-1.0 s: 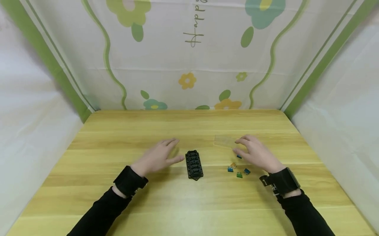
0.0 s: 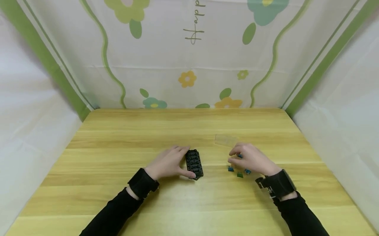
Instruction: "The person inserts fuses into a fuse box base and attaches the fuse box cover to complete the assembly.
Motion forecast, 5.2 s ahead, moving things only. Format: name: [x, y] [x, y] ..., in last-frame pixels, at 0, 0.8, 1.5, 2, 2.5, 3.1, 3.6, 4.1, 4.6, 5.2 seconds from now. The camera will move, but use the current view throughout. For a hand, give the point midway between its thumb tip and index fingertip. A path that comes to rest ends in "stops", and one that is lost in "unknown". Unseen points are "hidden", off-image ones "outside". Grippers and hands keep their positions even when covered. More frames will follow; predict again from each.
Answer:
blue blade fuse: [230, 168] [230, 169] [228, 168] [227, 167] [225, 163] [222, 157] [219, 155] [208, 150] [197, 148] [191, 149]
right hand: [229, 161] [230, 173] [229, 172] [227, 170] [226, 165] [223, 159] [220, 157] [208, 152] [197, 150] [192, 150]

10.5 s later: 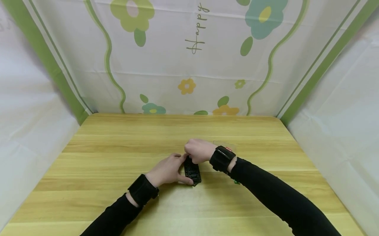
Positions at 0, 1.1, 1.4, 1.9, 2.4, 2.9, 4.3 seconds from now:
right hand: [192, 156] [192, 157] [191, 158] [190, 157] [189, 159] [202, 154] [247, 156]

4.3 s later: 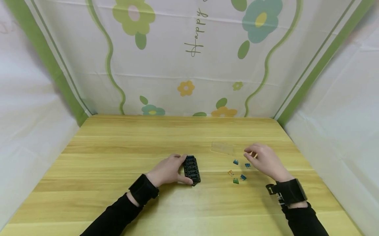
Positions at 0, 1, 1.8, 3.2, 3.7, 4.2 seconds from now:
right hand: [245, 155] [250, 159] [248, 164] [250, 167] stops

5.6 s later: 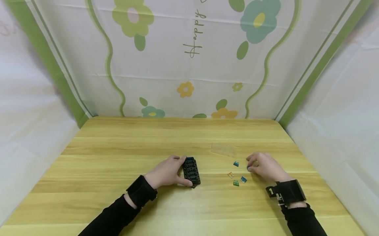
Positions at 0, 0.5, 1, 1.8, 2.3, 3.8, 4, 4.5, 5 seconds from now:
blue blade fuse: [248, 167] [248, 168] [248, 165] [245, 158] [245, 158] [237, 155] [234, 155] [221, 157] [215, 156]
right hand: [250, 170] [249, 170] [250, 166] [248, 162] [247, 161] [239, 158] [234, 159] [221, 161] [216, 160]

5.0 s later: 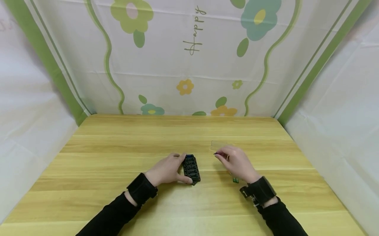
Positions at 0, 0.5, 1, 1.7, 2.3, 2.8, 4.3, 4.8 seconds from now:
blue blade fuse: [216, 154] [200, 155] [193, 154] [191, 154] [190, 156] stops
right hand: [216, 158] [200, 158] [193, 157] [190, 157] [189, 159] stops

